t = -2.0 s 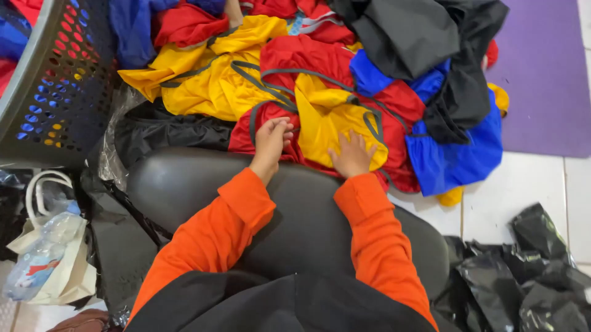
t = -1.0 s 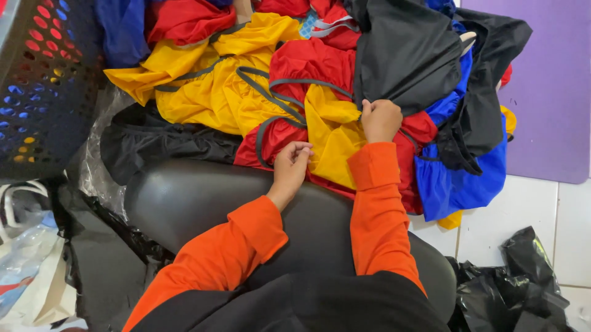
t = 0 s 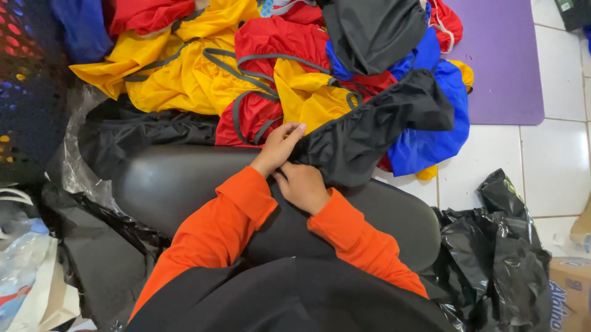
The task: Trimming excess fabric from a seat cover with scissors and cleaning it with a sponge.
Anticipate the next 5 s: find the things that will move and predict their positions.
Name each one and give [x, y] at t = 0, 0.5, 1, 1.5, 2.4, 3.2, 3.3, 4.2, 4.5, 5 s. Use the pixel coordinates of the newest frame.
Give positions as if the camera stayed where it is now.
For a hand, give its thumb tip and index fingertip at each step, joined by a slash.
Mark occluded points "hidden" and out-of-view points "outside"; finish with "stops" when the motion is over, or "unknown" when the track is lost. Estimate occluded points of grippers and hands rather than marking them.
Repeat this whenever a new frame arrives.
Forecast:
black fabric seat cover: [374, 124] [345, 167] [329, 197] [316, 187] [335, 183] [337, 178] [339, 177] [344, 175] [346, 178] [336, 180]
left hand: [306, 127]/[306, 128] [307, 178]/[314, 167] [315, 204]/[333, 181] [289, 158]/[297, 153] [299, 166]/[325, 138] [318, 160]/[317, 138] [319, 170]/[321, 143] [311, 153]/[316, 149] [315, 159]/[324, 155] [320, 173]/[327, 160]
right hand: [277, 174]/[282, 176] [278, 256]/[279, 260] [351, 198]/[353, 183] [352, 170]/[365, 132] [380, 145]/[386, 136] [377, 171]/[384, 153] [382, 168]/[396, 148] [411, 155]/[418, 137] [424, 160]/[413, 119] [387, 153]/[381, 119]

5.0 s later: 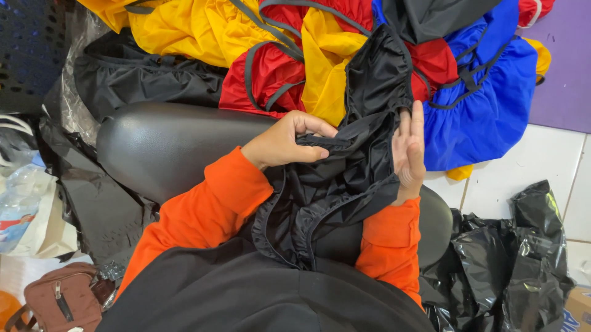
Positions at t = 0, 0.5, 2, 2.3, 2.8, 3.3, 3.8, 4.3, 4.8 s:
black fabric seat cover: [346, 161] [349, 166] [329, 171] [335, 165] [350, 172] [333, 222] [337, 233] [316, 221] [315, 252]
black-handled scissors: hidden hidden hidden [391, 268] [389, 242] [409, 255] [460, 288] [333, 282] [431, 325]
left hand: [327, 155]/[339, 141] [317, 164]/[333, 163] [330, 113]/[330, 103] [320, 113]/[324, 105] [325, 143]/[317, 105] [297, 203]/[277, 165] [322, 241]/[334, 220] [296, 265]/[310, 262] [213, 294]/[236, 331]
right hand: [414, 145]/[417, 101] [409, 137]/[409, 103] [359, 186]/[363, 184] [447, 246]/[445, 251] [387, 246]/[393, 236] [396, 243]/[394, 234] [421, 257]/[456, 243] [320, 239]/[336, 247] [400, 287]/[414, 278]

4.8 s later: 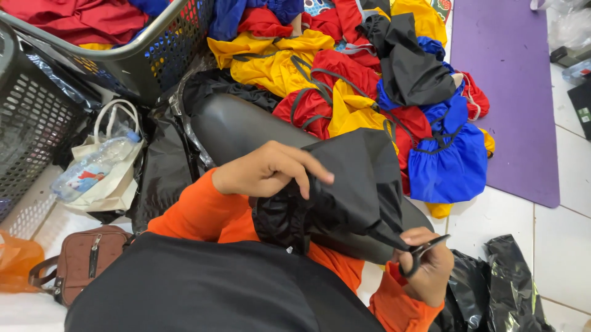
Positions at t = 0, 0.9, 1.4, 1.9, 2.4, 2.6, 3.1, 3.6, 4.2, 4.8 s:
black fabric seat cover: [346, 184] [342, 187] [330, 174] [330, 179] [340, 165] [347, 174] [347, 177] [339, 169] [347, 161] [339, 183]
black-handled scissors: [423, 249] [429, 224] [410, 185] [415, 188] [374, 209] [408, 212] [436, 220] [461, 211] [482, 228] [464, 254]
left hand: [285, 179]/[299, 197] [317, 180]/[327, 177] [310, 143]/[319, 150] [311, 149]/[318, 156] [341, 192]/[347, 193] [318, 179]/[329, 175] [313, 178]/[325, 172] [303, 182]/[304, 142] [298, 163]/[304, 155] [342, 316]/[415, 280]
right hand: [398, 253]/[408, 241] [403, 220]/[419, 215] [388, 178]/[394, 182] [404, 193]/[403, 192] [346, 212]/[355, 190] [381, 212]/[388, 200] [410, 219]/[420, 209] [442, 205]/[449, 200] [470, 218]/[477, 217] [444, 250]/[455, 245]

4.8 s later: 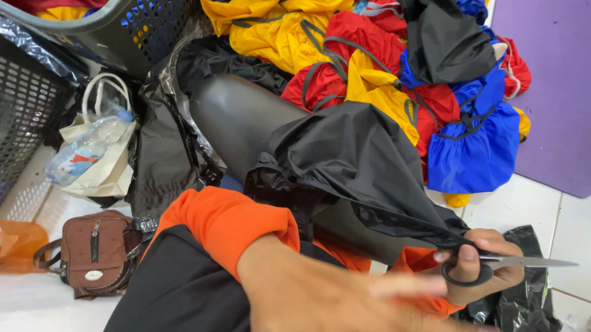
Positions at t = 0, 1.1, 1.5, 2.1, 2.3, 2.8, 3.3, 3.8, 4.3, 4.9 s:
black fabric seat cover: [356, 166] [367, 158] [348, 138] [369, 148] [386, 151] [391, 155] [394, 141] [345, 113] [345, 116] [339, 125]
black-handled scissors: [499, 262] [501, 250] [394, 204] [488, 197] [532, 191] [560, 189] [573, 200] [406, 186] [399, 182] [428, 172]
left hand: outside/[446, 308] [358, 171]/[358, 163] [353, 175]/[371, 164] [340, 135]/[360, 126] [362, 144]/[379, 137] [343, 165]/[361, 161] [357, 156]/[363, 153] [381, 165]/[389, 157] [371, 166]/[357, 164] [363, 173]/[377, 160]
right hand: [471, 249]/[484, 243] [465, 232]/[508, 206] [369, 205]/[386, 177] [451, 202]/[464, 182] [513, 199]/[514, 182] [541, 199]/[547, 184] [562, 209]/[570, 188] [372, 187]/[397, 174] [378, 177]/[390, 175] [401, 158]/[418, 161]

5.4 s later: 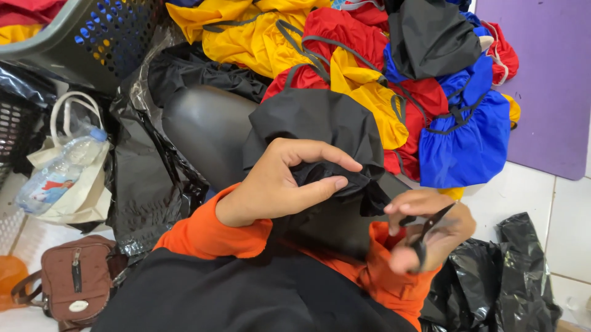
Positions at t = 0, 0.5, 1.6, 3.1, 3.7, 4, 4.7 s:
black fabric seat cover: [314, 129] [309, 132] [407, 108] [373, 105] [372, 111] [367, 118] [369, 129]
black-handled scissors: [425, 229] [412, 206] [503, 148] [403, 141] [428, 132] [412, 123] [422, 119]
left hand: [337, 185]/[352, 171] [313, 197]/[360, 163] [385, 101]/[378, 104] [358, 124]/[370, 119] [341, 99]/[335, 65] [345, 119]/[316, 117] [352, 139]/[312, 138]
right hand: [396, 272]/[406, 205] [377, 220]/[404, 175] [484, 154]/[474, 135] [377, 145]/[385, 120] [402, 133]/[410, 118] [389, 123]/[395, 107] [399, 122]/[402, 104]

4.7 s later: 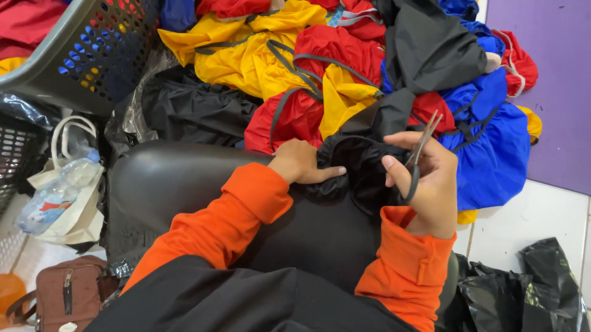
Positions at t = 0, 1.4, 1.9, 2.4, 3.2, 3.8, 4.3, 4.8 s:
black fabric seat cover: [360, 161] [356, 149] [358, 144] [361, 152] [352, 146] [356, 151] [352, 146] [350, 153]
black-handled scissors: [414, 159] [442, 173] [392, 199] [476, 222] [468, 175] [470, 186] [410, 186] [454, 181]
left hand: [344, 169]/[306, 163] [316, 143]/[330, 144] [309, 169]/[331, 168] [276, 127]/[294, 118] [300, 121]/[302, 127] [330, 159]/[336, 158] [336, 164]/[344, 170] [307, 184]/[310, 181]
right hand: [389, 160]/[392, 141] [417, 172]/[428, 150] [364, 215]/[360, 179] [467, 250]/[459, 208] [448, 177]/[455, 152] [440, 176]/[473, 165] [373, 189]/[380, 160] [426, 183]/[437, 165]

